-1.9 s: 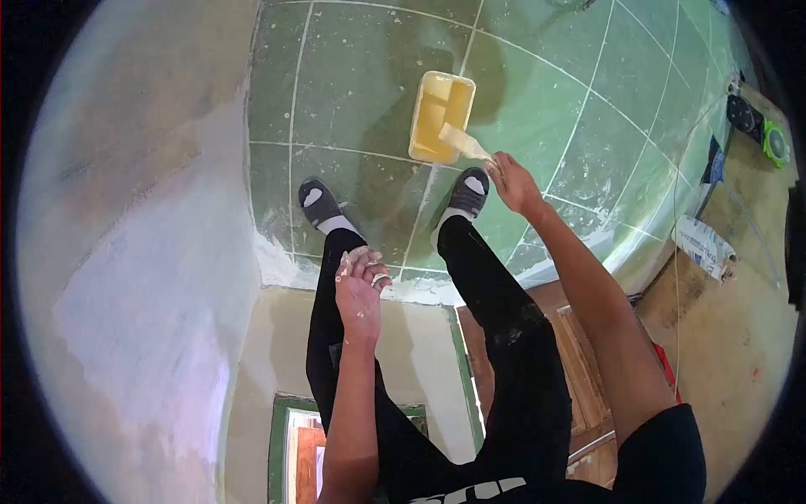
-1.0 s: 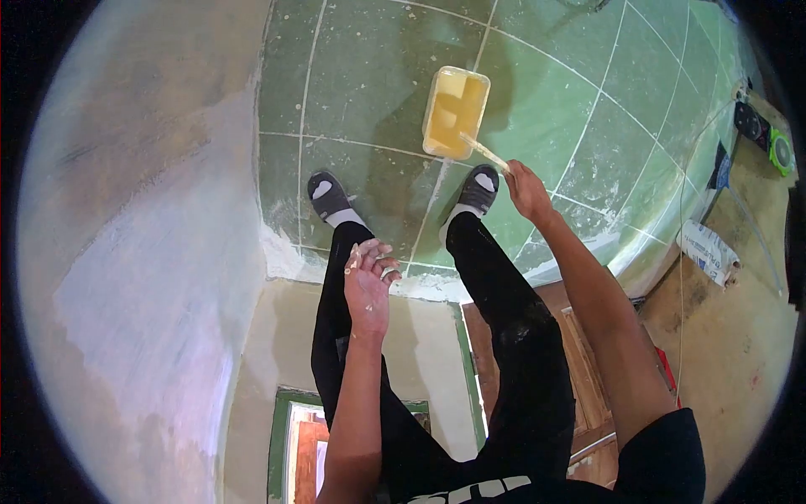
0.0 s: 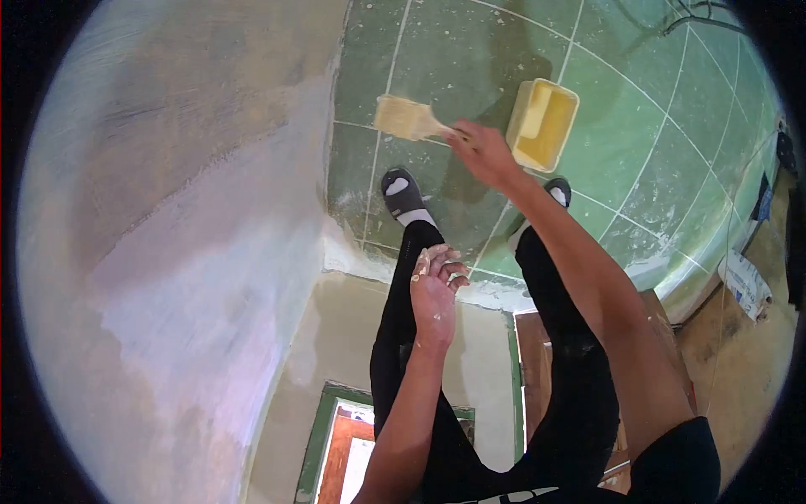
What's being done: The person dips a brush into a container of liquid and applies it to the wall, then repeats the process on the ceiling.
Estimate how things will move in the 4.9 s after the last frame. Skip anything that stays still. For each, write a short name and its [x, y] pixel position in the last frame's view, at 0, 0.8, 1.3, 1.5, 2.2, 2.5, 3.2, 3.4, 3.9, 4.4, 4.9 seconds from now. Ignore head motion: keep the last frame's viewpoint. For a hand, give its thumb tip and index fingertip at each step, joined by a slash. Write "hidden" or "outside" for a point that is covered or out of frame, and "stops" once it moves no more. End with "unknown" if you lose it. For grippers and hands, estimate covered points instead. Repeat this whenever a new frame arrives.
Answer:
wide paintbrush: [422, 122] [315, 116] [313, 106] [344, 98] [325, 88] [356, 85] [346, 75] [358, 62] [355, 59] [340, 47] [340, 43]
left hand: [420, 259]/[446, 247] [309, 253]/[349, 233] [290, 239]/[333, 216] [295, 232]/[340, 212] [293, 227]/[349, 198] [298, 219]/[351, 192] [310, 218]/[371, 191] [311, 219]/[371, 193] [306, 221]/[365, 194] [307, 215]/[366, 189] [317, 218]/[375, 193]
right hand: [449, 138]/[452, 135] [329, 120]/[339, 121] [332, 108]/[337, 110] [356, 100]/[363, 102] [337, 95]/[350, 94] [364, 91]/[376, 94] [355, 77]/[368, 76] [363, 66]/[377, 70] [360, 63]/[372, 64] [346, 48]/[359, 48] [353, 49]/[366, 45]

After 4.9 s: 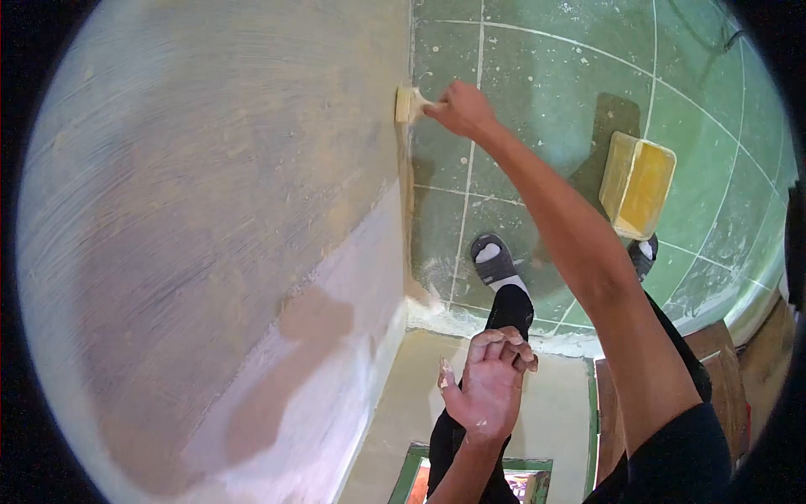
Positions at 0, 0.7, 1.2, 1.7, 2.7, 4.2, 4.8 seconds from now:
wide paintbrush: [416, 105] [419, 162] [427, 186] [333, 275] [295, 296] [412, 167] [417, 180]
left hand: [435, 364]/[499, 336] [425, 366]/[484, 341] [416, 370]/[472, 344] [424, 363]/[457, 349] [429, 365]/[461, 348] [433, 360]/[464, 343] [433, 359]/[466, 341]
right hand: [433, 113]/[447, 105] [425, 169]/[441, 169] [437, 197]/[453, 200] [366, 296]/[397, 284] [348, 320]/[376, 293] [423, 173]/[435, 173] [431, 189]/[448, 183]

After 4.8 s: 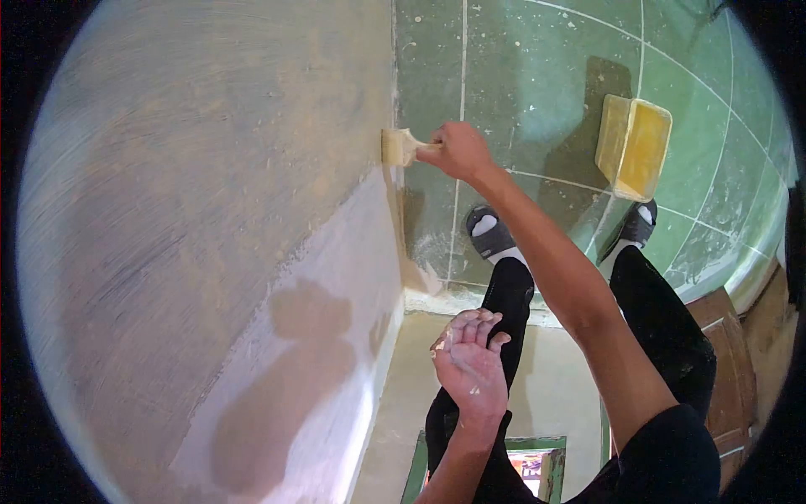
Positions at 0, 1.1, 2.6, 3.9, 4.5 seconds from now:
wide paintbrush: [407, 149] [399, 121] hidden hidden hidden
right hand: [422, 157]/[439, 150] [407, 126]/[424, 119] unknown

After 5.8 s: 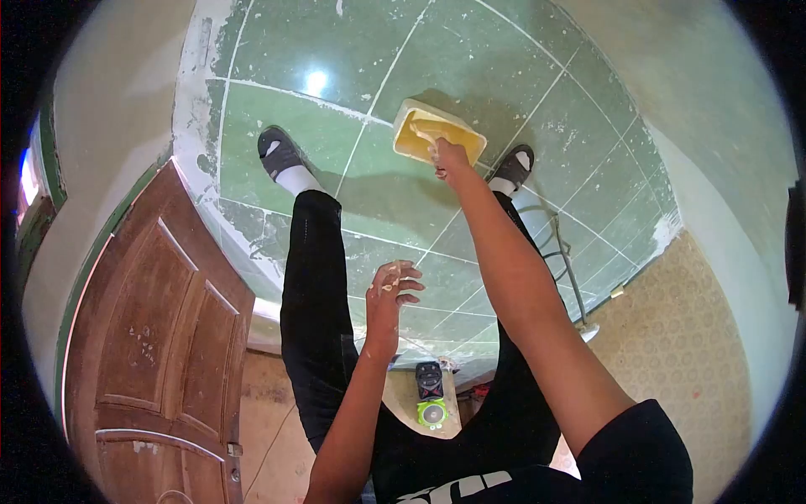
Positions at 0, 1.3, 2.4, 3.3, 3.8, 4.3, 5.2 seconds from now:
wide paintbrush: [431, 135] [442, 171] [443, 177] [433, 132] [454, 160] [447, 160] [454, 169]
right hand: [436, 138]/[432, 149] [449, 176]/[440, 185] [449, 208]/[458, 205] [439, 142]/[445, 147] [458, 188]/[472, 179] [450, 191]/[456, 193] [452, 202]/[458, 200]

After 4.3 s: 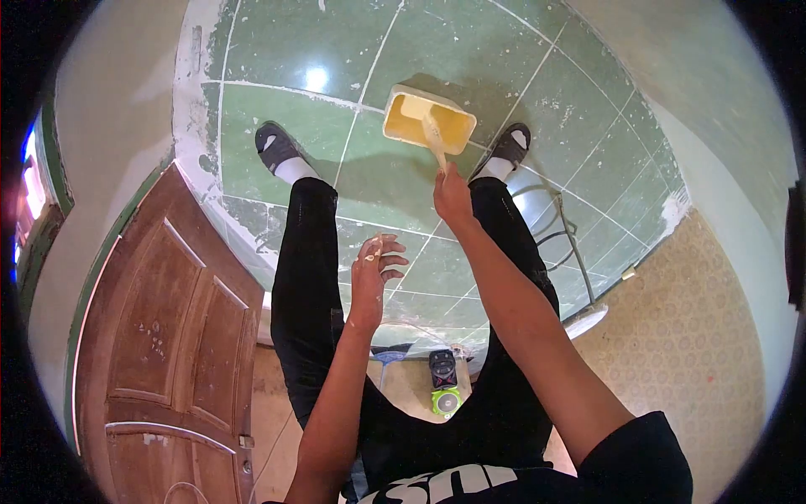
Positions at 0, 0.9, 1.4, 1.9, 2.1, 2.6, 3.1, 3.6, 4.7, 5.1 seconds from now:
wide paintbrush: [436, 140] [444, 148] [443, 152] [441, 148] [444, 145] [443, 149] [443, 146] [442, 151] [448, 158] [445, 172]
right hand: [440, 170]/[447, 171] [443, 180]/[450, 179] [442, 181]/[450, 181] [440, 179]/[448, 180] [443, 178]/[451, 180] [440, 175]/[448, 175] [442, 175]/[449, 176] [442, 179]/[448, 183] [455, 191]/[466, 184] [449, 200]/[453, 199]

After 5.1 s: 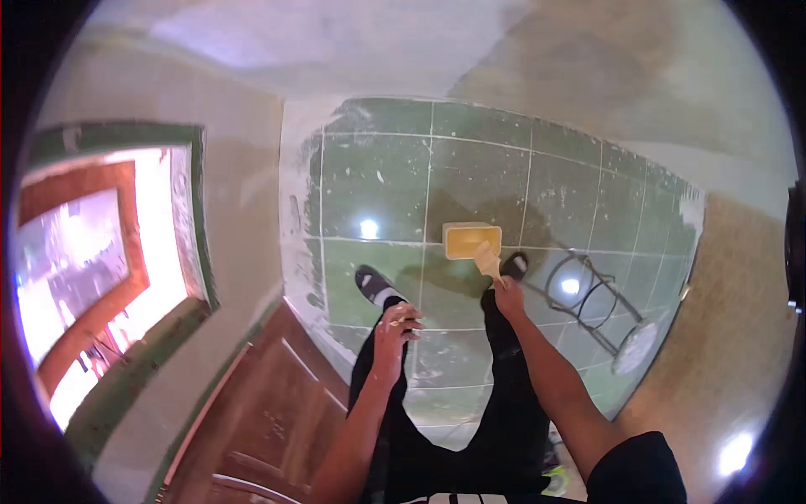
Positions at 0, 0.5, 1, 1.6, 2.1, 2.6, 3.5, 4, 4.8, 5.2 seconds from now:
wide paintbrush: [489, 263] [505, 205] [501, 37] [510, 36] [515, 25] [540, 30] [489, 69] [471, 76] [523, 50] [473, 72]
left hand: [400, 309]/[412, 307] [383, 296]/[404, 295] [379, 228]/[396, 241] [364, 202]/[387, 213] [355, 205]/[379, 217] [367, 195]/[391, 209] [399, 216]/[410, 226] [418, 211]/[428, 220] stops
right hand: [495, 277]/[498, 278] [513, 230]/[504, 241] [506, 62]/[490, 79] [517, 57]/[498, 77] [517, 48]/[502, 73] [545, 52]/[528, 77] [490, 81]/[481, 99] [471, 90]/[460, 104] [522, 68]/[510, 92] [472, 88]/[459, 101]

